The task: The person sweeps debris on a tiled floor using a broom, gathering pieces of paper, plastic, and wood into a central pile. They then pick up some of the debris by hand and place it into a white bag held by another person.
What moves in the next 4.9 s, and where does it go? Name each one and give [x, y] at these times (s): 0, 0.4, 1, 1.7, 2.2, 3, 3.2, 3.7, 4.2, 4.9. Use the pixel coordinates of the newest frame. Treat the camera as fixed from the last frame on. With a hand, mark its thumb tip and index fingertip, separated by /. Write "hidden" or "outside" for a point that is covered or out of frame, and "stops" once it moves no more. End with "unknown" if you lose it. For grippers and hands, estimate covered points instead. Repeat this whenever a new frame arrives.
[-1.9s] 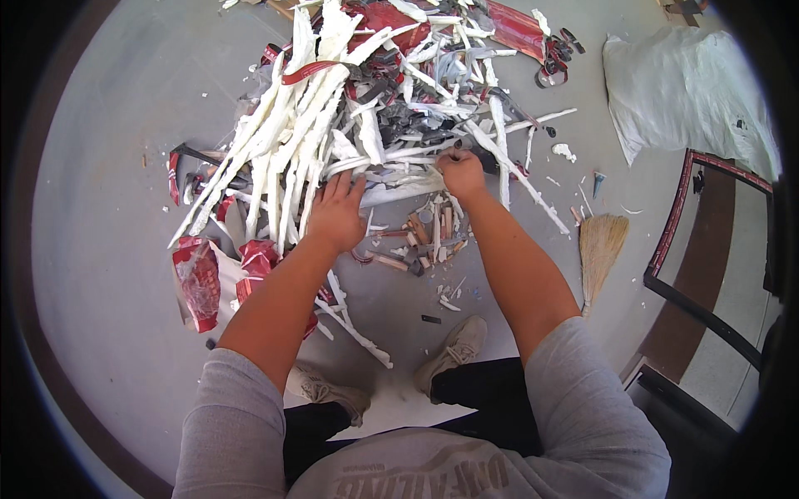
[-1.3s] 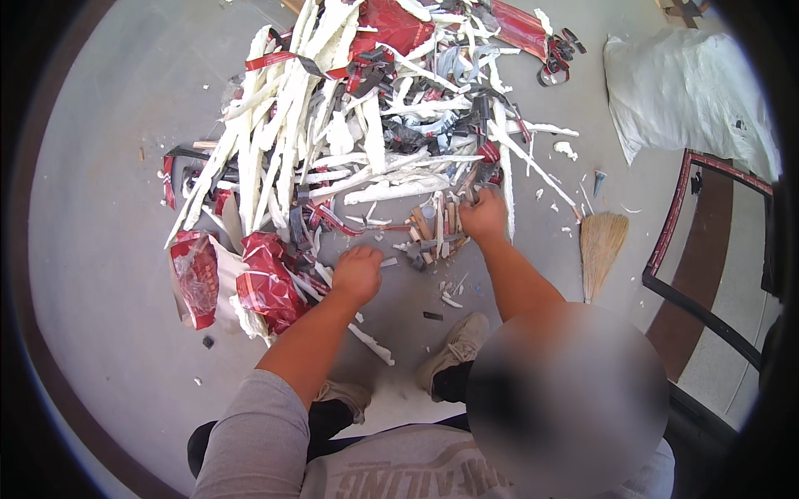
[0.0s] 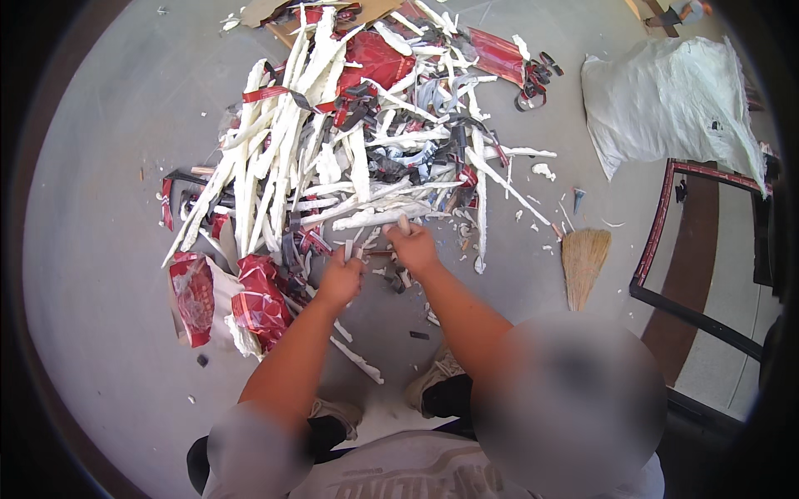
bundle of wooden shims: [348, 252] [340, 293] [339, 276] [348, 293] [325, 299] [326, 308] [326, 310] [334, 304] [325, 305] [288, 350]
handful of red-edged wood pieces: hidden hidden hidden hidden [431, 256] [472, 254] [467, 247] [436, 251] [444, 243] [555, 224]
left hand: [361, 262]/[364, 251] [357, 299]/[352, 292] [355, 285]/[350, 282] [355, 274]/[365, 276] [329, 282]/[330, 280] [332, 296]/[331, 291] [336, 299]/[335, 293] [342, 292]/[343, 287] [333, 295]/[332, 290] [293, 335]/[289, 329]
right hand: [391, 229]/[395, 236] [461, 209]/[472, 209] [432, 272]/[441, 274] [353, 292]/[357, 300] [425, 260]/[427, 261] [475, 263]/[485, 255] [466, 261]/[473, 255] [433, 267]/[442, 260] [451, 260]/[458, 248] [547, 233]/[553, 232]

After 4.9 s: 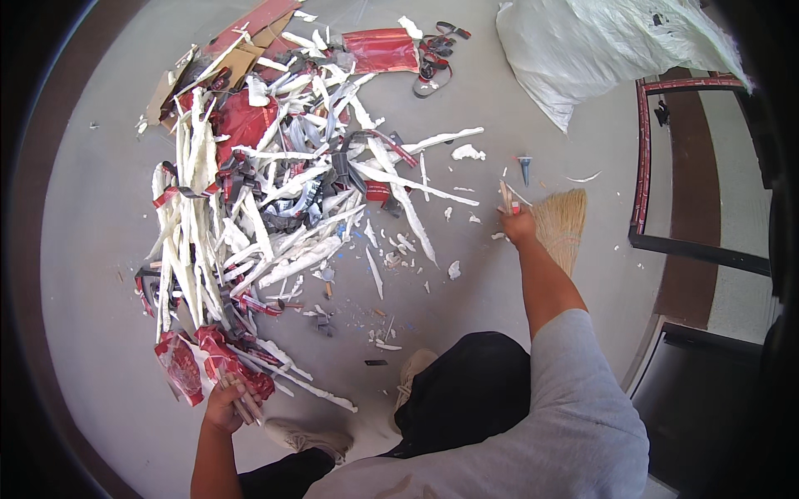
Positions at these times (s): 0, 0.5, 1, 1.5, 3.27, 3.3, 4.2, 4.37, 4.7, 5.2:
bundle of wooden shims: [242, 399] [267, 404] [281, 332] [185, 300] [83, 341] [82, 341] [83, 341] [84, 336] [88, 348] [92, 340]
handful of red-edged wood pieces: [509, 202] [539, 196] [281, 280] hidden hidden hidden hidden hidden hidden hidden
handful of wooden sticks: hidden hidden hidden hidden hidden hidden hidden hidden [100, 283] [172, 272]
pile of white foam strips: [194, 231] [194, 231] [194, 231] [194, 231] [193, 233] [194, 229] [91, 220] [139, 185] [149, 126] [75, 207]
crumpled red plastic wrapper: [228, 362] [228, 362] [228, 362] [228, 362] [216, 362] [223, 360] [338, 235] stops
red printed tape strip: [169, 195] [169, 195] [169, 195] [169, 195] [214, 175] [215, 173] [193, 179] [227, 166] [266, 95] [237, 123]
left hand: [242, 388]/[241, 383] [267, 393]/[263, 388] [246, 302]/[282, 288] [189, 318]/[208, 291] [68, 343]/[84, 294] [68, 343]/[83, 294] [68, 345]/[85, 296] [71, 342]/[87, 292] [76, 355]/[93, 306] [78, 345]/[99, 297]
right hand: [502, 216]/[511, 211] [530, 204]/[535, 206] [283, 322]/[281, 283] [200, 341]/[190, 270] [219, 350]/[208, 334] [223, 342]/[213, 328] [208, 202]/[194, 184] [218, 257]/[204, 242] [292, 122]/[285, 109] [266, 266]/[265, 255]

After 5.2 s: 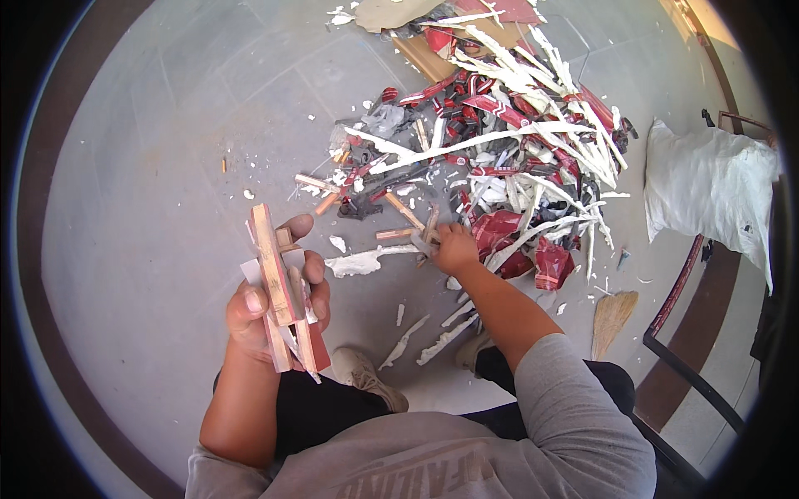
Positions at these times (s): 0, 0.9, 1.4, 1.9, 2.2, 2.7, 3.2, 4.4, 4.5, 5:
bundle of wooden shims: [283, 292] [264, 298] [224, 304] [216, 310] [200, 323] [186, 360] [213, 327] [244, 305] [265, 284] [381, 332]
handful of wooden sticks: [424, 230] [386, 206] [383, 206] [405, 249] [376, 193] [301, 227] [355, 219] [365, 179] [350, 240] [641, 328]
left hand: [250, 299]/[307, 218] [233, 317]/[290, 228] [189, 318]/[239, 222] [178, 331]/[232, 226] [168, 342]/[208, 237] [166, 384]/[185, 283] [182, 349]/[224, 243] [224, 307]/[245, 230] [262, 281]/[258, 224] [386, 317]/[367, 257]
right hand: [439, 242]/[442, 232] [402, 217]/[416, 204] [407, 219]/[417, 206] [443, 253]/[448, 236] [436, 194]/[448, 184] [343, 221]/[337, 210] [404, 223]/[402, 211] [416, 196]/[408, 186] [412, 222]/[393, 208] [426, 340]/[424, 272]

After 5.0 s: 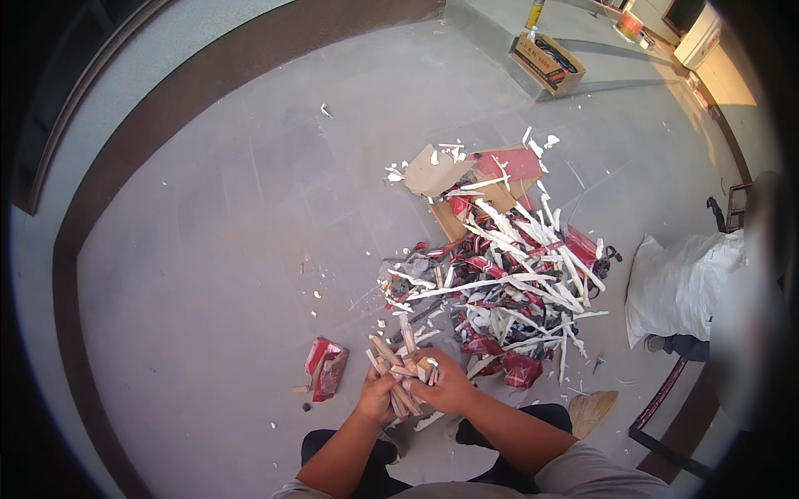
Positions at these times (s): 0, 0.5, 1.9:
bundle of wooden shims: [393, 378] [500, 399] outside
handful of wooden sticks: [418, 356] [552, 354] outside
left hand: [397, 373]/[393, 348] [505, 389]/[505, 357] outside
right hand: [411, 382]/[414, 357] [533, 401]/[532, 338] outside

